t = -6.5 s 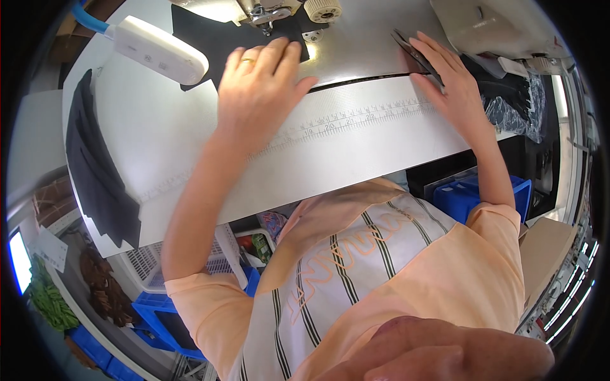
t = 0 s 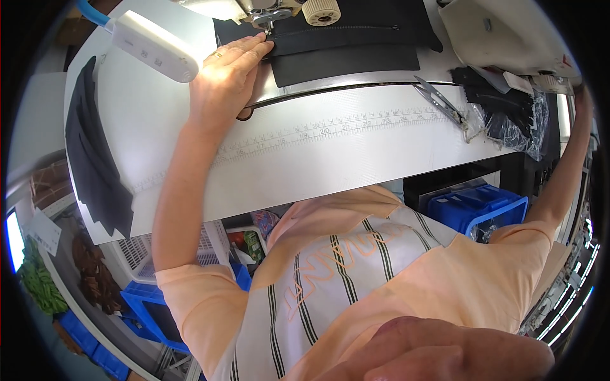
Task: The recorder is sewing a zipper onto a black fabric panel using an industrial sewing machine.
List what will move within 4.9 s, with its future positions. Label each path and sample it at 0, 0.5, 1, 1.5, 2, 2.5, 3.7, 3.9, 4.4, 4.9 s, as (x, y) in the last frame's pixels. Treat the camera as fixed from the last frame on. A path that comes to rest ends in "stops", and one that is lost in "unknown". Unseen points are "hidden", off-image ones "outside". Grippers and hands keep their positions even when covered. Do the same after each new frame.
black fabric panel with zipper: (338, 40) (362, 33) (383, 28) (369, 46) (379, 48) (395, 74) (389, 55) (389, 50) (371, 48) (371, 22)

